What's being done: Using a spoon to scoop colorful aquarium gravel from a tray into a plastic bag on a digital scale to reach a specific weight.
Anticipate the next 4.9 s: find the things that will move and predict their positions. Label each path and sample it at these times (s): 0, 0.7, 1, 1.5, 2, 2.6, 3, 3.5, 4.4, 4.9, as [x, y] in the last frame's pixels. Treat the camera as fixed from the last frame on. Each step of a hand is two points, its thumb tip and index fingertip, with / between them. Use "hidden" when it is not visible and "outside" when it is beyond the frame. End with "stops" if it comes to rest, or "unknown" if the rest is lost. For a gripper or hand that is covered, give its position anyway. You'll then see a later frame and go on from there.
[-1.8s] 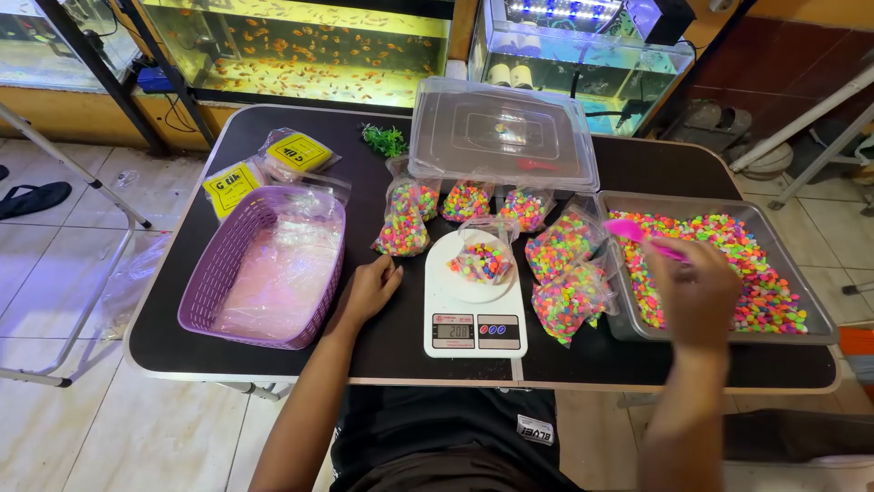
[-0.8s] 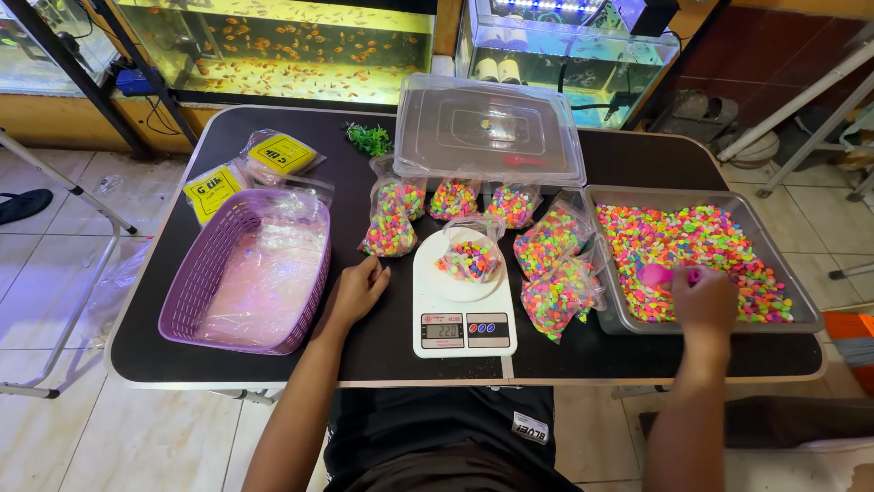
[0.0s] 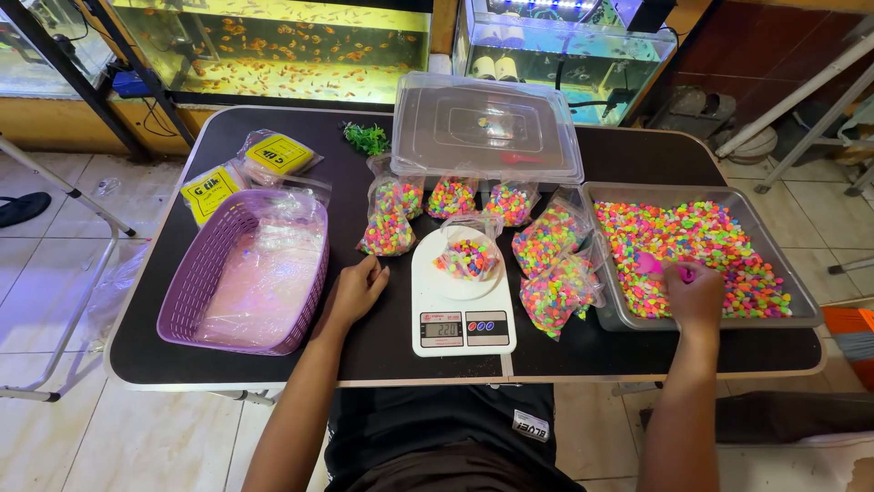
pink plastic spoon: [660, 268] [650, 262] [648, 262] [644, 260] [646, 260] [660, 252] [659, 255] [656, 255] [565, 239] [503, 232]
right hand: [666, 263]/[660, 276] [664, 264]/[657, 276] [661, 264]/[660, 295] [647, 267]/[645, 272] [655, 273]/[647, 276] [678, 259]/[671, 279] [675, 259]/[667, 277] [673, 260]/[663, 275] [590, 236]/[584, 229] [513, 234]/[508, 240]

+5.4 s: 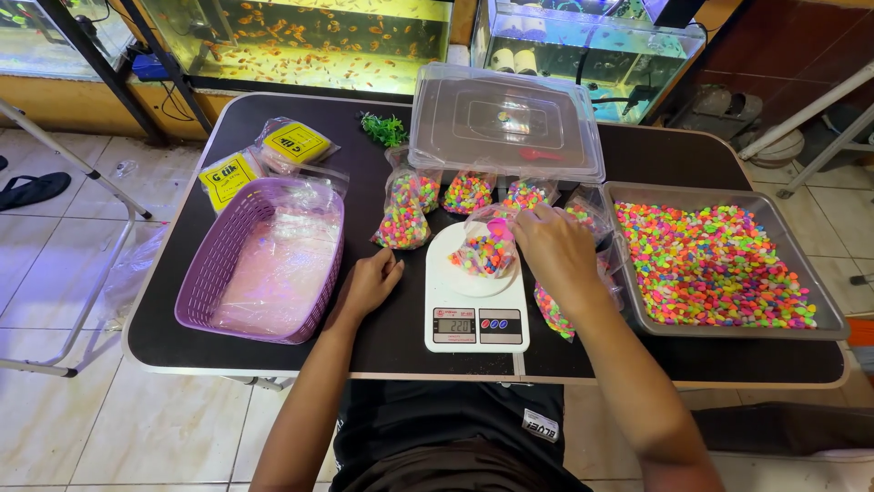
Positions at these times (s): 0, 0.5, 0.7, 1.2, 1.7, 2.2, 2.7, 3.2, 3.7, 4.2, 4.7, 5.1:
pink plastic spoon: [508, 224] [538, 227] [624, 215] [697, 210] [656, 224] [691, 263] [734, 281] [707, 264] [682, 252] [680, 257] [681, 268] [679, 258]
right hand: [515, 226]/[524, 232] [545, 229]/[549, 226] [634, 209]/[640, 211] [698, 211]/[703, 211] [656, 232]/[663, 224] [689, 278]/[694, 267] [739, 281]/[746, 281] [717, 260]/[717, 272] [691, 242]/[689, 247] [689, 254]/[683, 265] [693, 262]/[686, 270] [685, 252]/[685, 248]

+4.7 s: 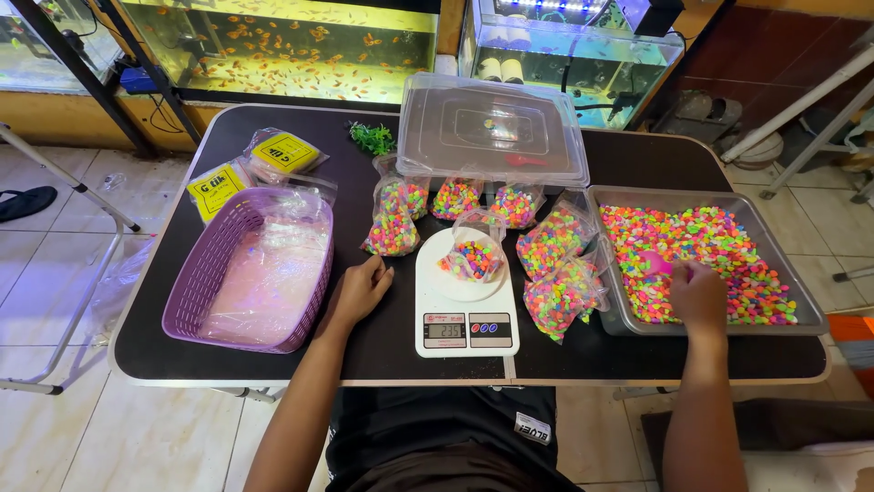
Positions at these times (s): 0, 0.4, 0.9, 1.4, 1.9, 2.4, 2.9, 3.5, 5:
pink plastic spoon: [666, 268] [664, 259] [661, 258] [654, 258] [665, 249] [680, 250] [687, 247] [678, 254] [499, 235]
right hand: [677, 262]/[672, 270] [670, 252]/[670, 249] [669, 255]/[657, 269] [664, 258]/[652, 271] [684, 256]/[680, 276] [692, 252]/[691, 272] [701, 250]/[699, 271] [689, 250]/[693, 280] [502, 242]/[503, 242]

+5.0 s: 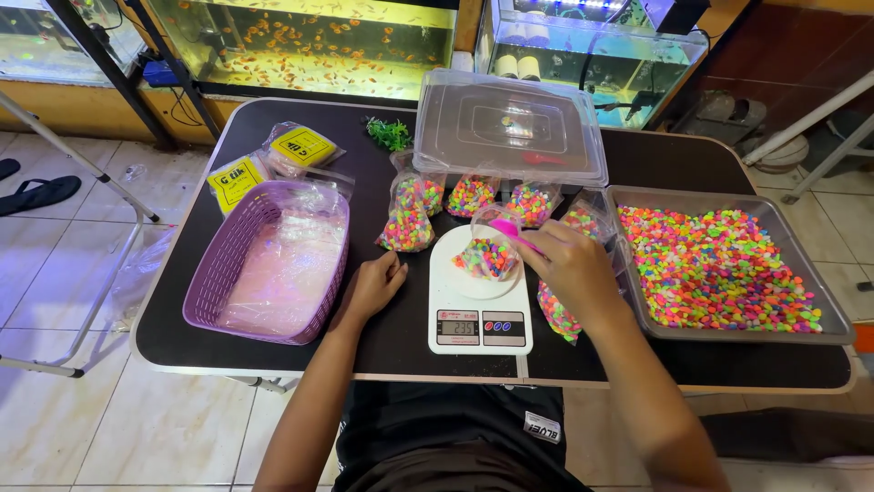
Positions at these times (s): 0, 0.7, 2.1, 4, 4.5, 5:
pink plastic spoon: [516, 234] [746, 287] [702, 271] [691, 263] stops
right hand: [519, 240]/[520, 241] [748, 276]/[760, 286] [705, 256]/[694, 280] [708, 258]/[700, 266] [711, 259]/[707, 263] [698, 262]/[690, 270]

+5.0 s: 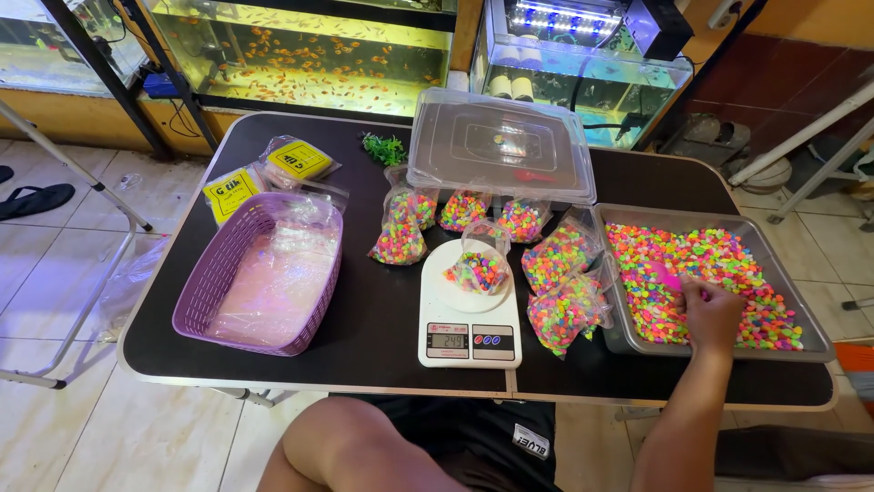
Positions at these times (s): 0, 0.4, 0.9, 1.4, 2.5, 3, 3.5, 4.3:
pink plastic spoon: [673, 282] [669, 278] [662, 276] [665, 277] [629, 248] [511, 243] [509, 243] [687, 272]
left hand: outside [438, 346]/[400, 355] [391, 263]/[372, 284] [386, 265]/[368, 286] [402, 286]/[384, 298] [400, 287]/[391, 300] [401, 286]/[391, 301] [400, 286]/[382, 299]
right hand: [683, 278]/[675, 286] [678, 276]/[670, 286] [672, 280]/[662, 291] [676, 280]/[670, 278] [650, 251]/[638, 260] [525, 235]/[520, 229] [510, 246]/[514, 241] [676, 267]/[686, 268]

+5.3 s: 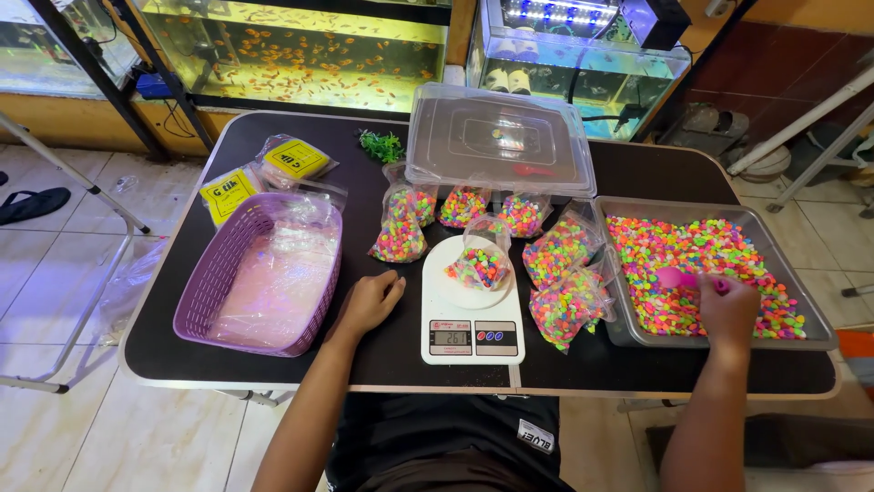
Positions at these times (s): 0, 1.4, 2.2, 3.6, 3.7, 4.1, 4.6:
pink plastic spoon: [686, 280] [673, 277] [663, 274] [704, 257] [698, 254] [643, 254] [517, 245]
right hand: [697, 273]/[695, 284] [679, 277]/[678, 277] [676, 276]/[665, 295] [714, 269]/[701, 280] [713, 268]/[701, 274] [664, 260]/[657, 285] [529, 242]/[525, 243]

